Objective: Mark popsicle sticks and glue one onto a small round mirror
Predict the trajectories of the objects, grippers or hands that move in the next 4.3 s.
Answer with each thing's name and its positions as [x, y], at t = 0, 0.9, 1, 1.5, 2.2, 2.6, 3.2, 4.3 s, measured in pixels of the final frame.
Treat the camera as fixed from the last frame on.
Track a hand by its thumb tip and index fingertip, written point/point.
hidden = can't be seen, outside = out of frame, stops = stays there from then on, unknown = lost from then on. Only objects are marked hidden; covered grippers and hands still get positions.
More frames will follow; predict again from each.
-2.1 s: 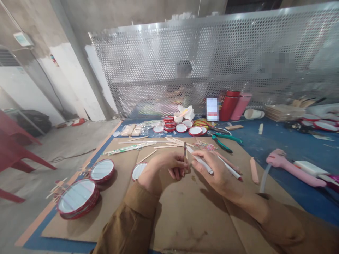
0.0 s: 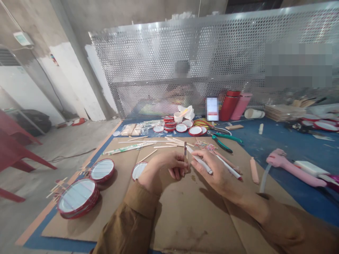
marked popsicle stick: [185, 154] [185, 154] [186, 154] [185, 154] [185, 154] [185, 153] [181, 149] [178, 169]
white marker pen: [200, 160] [201, 161] [200, 161] [201, 160] [201, 160] [206, 159] [208, 154] [208, 156]
left hand: [193, 168]/[187, 172] [192, 168]/[186, 172] [192, 168]/[186, 172] [192, 168]/[186, 172] [193, 168]/[186, 172] [190, 163]/[187, 171] [190, 158]/[185, 167] [184, 177]/[178, 182]
right hand: [194, 161]/[192, 155] [194, 163]/[191, 158] [194, 163]/[191, 158] [195, 162]/[192, 156] [194, 162]/[192, 156] [200, 159]/[197, 154] [202, 155]/[200, 149] [202, 155]/[199, 155]

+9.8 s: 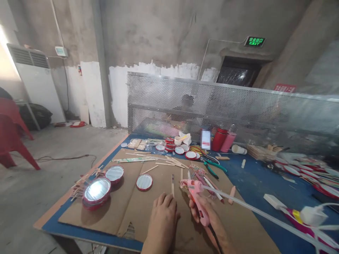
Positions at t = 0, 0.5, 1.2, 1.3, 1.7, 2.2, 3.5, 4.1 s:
pink hot glue gun: [197, 196] [193, 199] [188, 198] stops
left hand: [174, 213]/[177, 202] [178, 215]/[177, 203] [180, 216]/[177, 205] stops
right hand: [195, 194]/[188, 198] [191, 195]/[184, 200] [186, 195]/[182, 200] stops

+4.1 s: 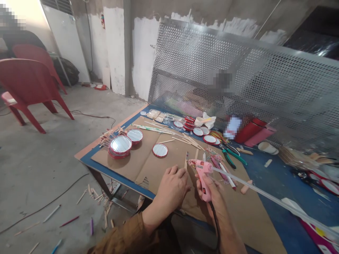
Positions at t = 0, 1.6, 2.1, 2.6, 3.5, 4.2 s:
pink hot glue gun: [203, 176] hidden hidden [204, 183] hidden [205, 190]

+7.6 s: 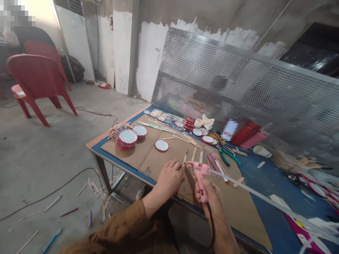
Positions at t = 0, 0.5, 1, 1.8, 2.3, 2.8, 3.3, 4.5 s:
pink hot glue gun: [201, 178] [202, 180] [210, 180] [255, 197] [261, 202] stops
small round red-rimmed mirror: [162, 145] [162, 145] [162, 145] [162, 145] [162, 145] [161, 145] [191, 162] [186, 164]
left hand: [183, 178]/[184, 171] [184, 177]/[183, 172] [183, 178]/[183, 172] [177, 164]/[175, 170] [174, 151]/[165, 166] [162, 145]/[159, 162] [172, 160]/[176, 155] [181, 167]/[182, 160]
right hand: [199, 175]/[193, 177] [200, 177]/[193, 180] [210, 179]/[201, 179] [254, 198]/[256, 203] [197, 163]/[196, 161] [159, 147]/[165, 138] [185, 165]/[196, 152] [184, 170]/[191, 154]

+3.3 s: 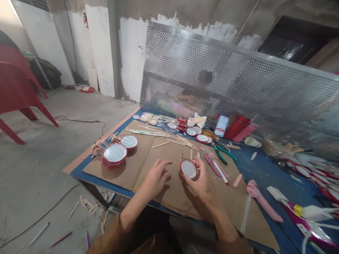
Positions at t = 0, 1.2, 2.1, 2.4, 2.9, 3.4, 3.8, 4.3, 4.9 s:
thin wooden stick: [160, 145] [160, 145] [160, 145] [160, 145] [160, 145] [160, 145] [160, 145] [163, 148] [176, 169]
left hand: [169, 171]/[172, 165] [179, 176]/[179, 167] [174, 175]/[178, 167] [174, 174]/[179, 167] [162, 160]/[162, 161] [177, 177]/[160, 182] [176, 176]/[159, 183] [160, 160]/[155, 157] [168, 170]/[165, 176]
right hand: [183, 173]/[192, 157] [183, 178]/[188, 159] [182, 177]/[185, 162] [182, 176]/[184, 164] [192, 186]/[189, 176] [209, 152]/[206, 157] [177, 141]/[177, 140] [174, 150]/[172, 151] [213, 171]/[210, 173]

